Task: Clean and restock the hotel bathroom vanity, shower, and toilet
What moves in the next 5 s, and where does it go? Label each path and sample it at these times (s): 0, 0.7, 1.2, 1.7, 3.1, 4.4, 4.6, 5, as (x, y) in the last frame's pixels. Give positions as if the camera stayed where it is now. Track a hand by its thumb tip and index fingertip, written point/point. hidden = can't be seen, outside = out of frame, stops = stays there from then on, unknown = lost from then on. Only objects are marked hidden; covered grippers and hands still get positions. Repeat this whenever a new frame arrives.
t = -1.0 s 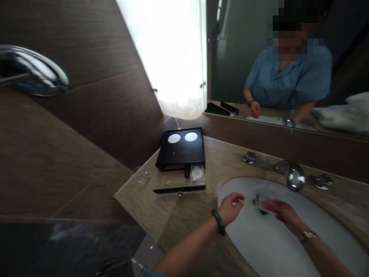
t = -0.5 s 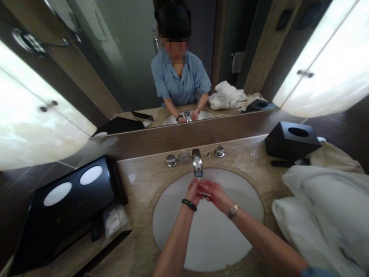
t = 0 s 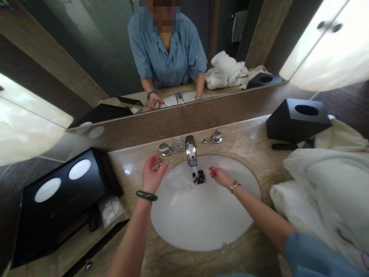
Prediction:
clear drinking glass: (157, 164) (148, 163) stops
clear drinking glass: outside outside outside (121, 233) (135, 170) (126, 173) stops
left hand: (168, 163)/(159, 157) (136, 199)/(115, 193) outside (119, 229)/(107, 214) (194, 166)/(190, 171) (137, 170)/(121, 164) (131, 218)/(129, 214) outside

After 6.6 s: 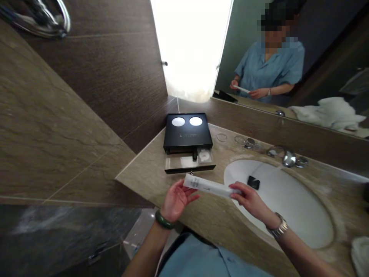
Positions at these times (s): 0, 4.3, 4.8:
white bath mat with logo: (361, 255) (227, 177) (240, 177)
right hand: (230, 194)/(228, 191) outside/(273, 255) outside

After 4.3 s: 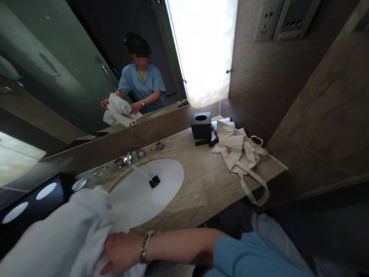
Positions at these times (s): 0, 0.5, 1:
white bath mat with logo: (66, 235) (110, 207) hidden
right hand: outside/(105, 266) (218, 153)/(214, 151) (208, 154)/(210, 154)

